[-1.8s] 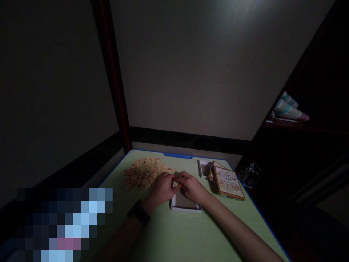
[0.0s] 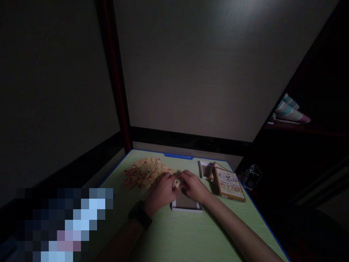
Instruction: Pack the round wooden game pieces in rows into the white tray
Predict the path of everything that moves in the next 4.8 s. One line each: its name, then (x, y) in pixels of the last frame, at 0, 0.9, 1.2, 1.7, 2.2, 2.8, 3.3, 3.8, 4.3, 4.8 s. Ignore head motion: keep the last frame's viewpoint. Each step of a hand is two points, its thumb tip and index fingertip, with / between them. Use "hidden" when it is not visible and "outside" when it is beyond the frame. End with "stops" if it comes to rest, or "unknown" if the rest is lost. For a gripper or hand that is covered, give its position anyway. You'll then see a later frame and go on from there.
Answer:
round wooden game piece with red mark: hidden hidden hidden hidden (158, 170) (163, 191) (162, 186) hidden hidden hidden
left hand: (173, 188)/(177, 184) (136, 163)/(140, 164) (132, 165)/(136, 165) (129, 166)/(133, 165) (137, 170)/(137, 172) (131, 162)/(132, 167) (123, 158)/(123, 156) (119, 157)/(122, 154) (128, 173)/(130, 175) (127, 174)/(132, 175)
right hand: (184, 186)/(175, 179) (171, 173)/(162, 173) (150, 177)/(144, 176) (150, 174)/(146, 176) (161, 170)/(155, 174) (167, 190)/(161, 195) (165, 185)/(161, 192) unknown

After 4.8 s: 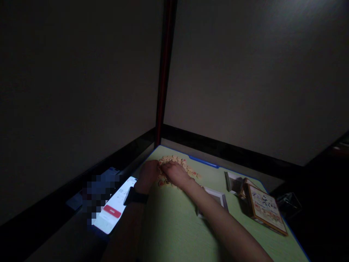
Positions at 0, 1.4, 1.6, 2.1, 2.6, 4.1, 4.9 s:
right hand: (163, 172)/(162, 171) (168, 171)/(167, 171) (166, 173)/(165, 171) (165, 173)/(163, 170) (171, 170)/(167, 168) (166, 172)/(164, 171) (194, 160)/(189, 158)

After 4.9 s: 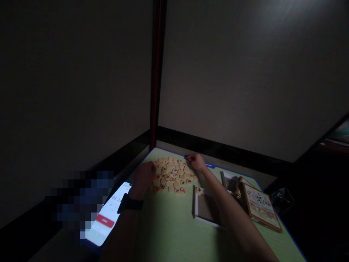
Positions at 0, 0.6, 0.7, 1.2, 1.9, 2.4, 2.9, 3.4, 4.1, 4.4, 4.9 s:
left hand: (154, 168)/(154, 171) (157, 167)/(157, 171) (158, 167)/(158, 172) (158, 166)/(158, 172) (159, 167)/(158, 172) (159, 168)/(158, 173) (159, 167)/(158, 173) (158, 168)/(157, 173) (158, 167)/(158, 172) (158, 168)/(159, 170) (158, 172)/(164, 170)
right hand: (190, 161)/(185, 160) (179, 162)/(174, 160) (178, 164)/(172, 162) (180, 160)/(175, 160) (178, 164)/(175, 165) (179, 163)/(173, 164) (179, 163)/(174, 166) (172, 167)/(169, 167) (175, 166)/(170, 168) (169, 170)/(163, 169) (171, 167)/(164, 168)

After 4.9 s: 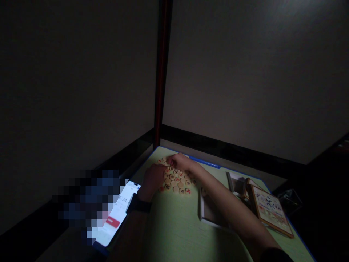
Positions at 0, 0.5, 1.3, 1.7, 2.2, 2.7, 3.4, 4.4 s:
left hand: (162, 172)/(168, 169) (163, 172)/(165, 170) (158, 167)/(159, 169) (158, 166)/(159, 169) (158, 166)/(159, 169) (158, 166)/(159, 170) (156, 163)/(157, 165) (157, 164)/(157, 166)
right hand: (176, 166)/(168, 167) (175, 166)/(171, 169) (172, 181)/(165, 184) (170, 181)/(164, 184) (174, 184)/(173, 182) (179, 183)/(169, 187) (181, 191)/(171, 195) (183, 178)/(177, 181)

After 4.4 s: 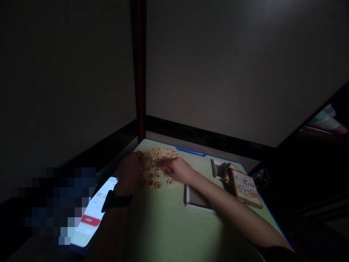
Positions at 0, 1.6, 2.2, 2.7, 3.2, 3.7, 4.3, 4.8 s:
round wooden game piece: hidden hidden (156, 157) (158, 157) (182, 167) (185, 172) stops
round wooden game piece: hidden hidden (177, 153) (180, 155) (197, 181) (195, 181) stops
right hand: (169, 168)/(163, 171) (174, 159)/(170, 161) (179, 155)/(173, 153) (179, 163)/(177, 157) (201, 185)/(194, 184) (200, 185)/(197, 181) (197, 183)/(196, 180) (197, 183)/(195, 180)

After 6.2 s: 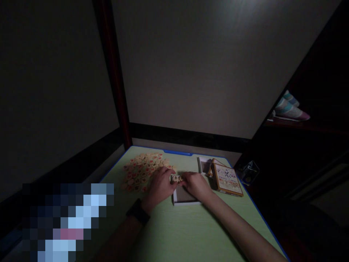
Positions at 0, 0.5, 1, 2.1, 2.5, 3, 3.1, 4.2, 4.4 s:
left hand: (173, 181)/(175, 175) (172, 182)/(175, 178) (172, 181)/(175, 177) (166, 171)/(169, 170) (137, 158)/(140, 155) (143, 158)/(146, 159) (143, 157)/(147, 157) (157, 166)/(157, 161) (160, 164)/(158, 160)
right hand: (182, 182)/(183, 181) (182, 181)/(180, 181) (182, 182)/(180, 180) (181, 178)/(180, 172) (184, 170)/(183, 175) (185, 170)/(183, 176) (185, 170)/(183, 175) (170, 171)/(168, 172) (168, 172)/(167, 173)

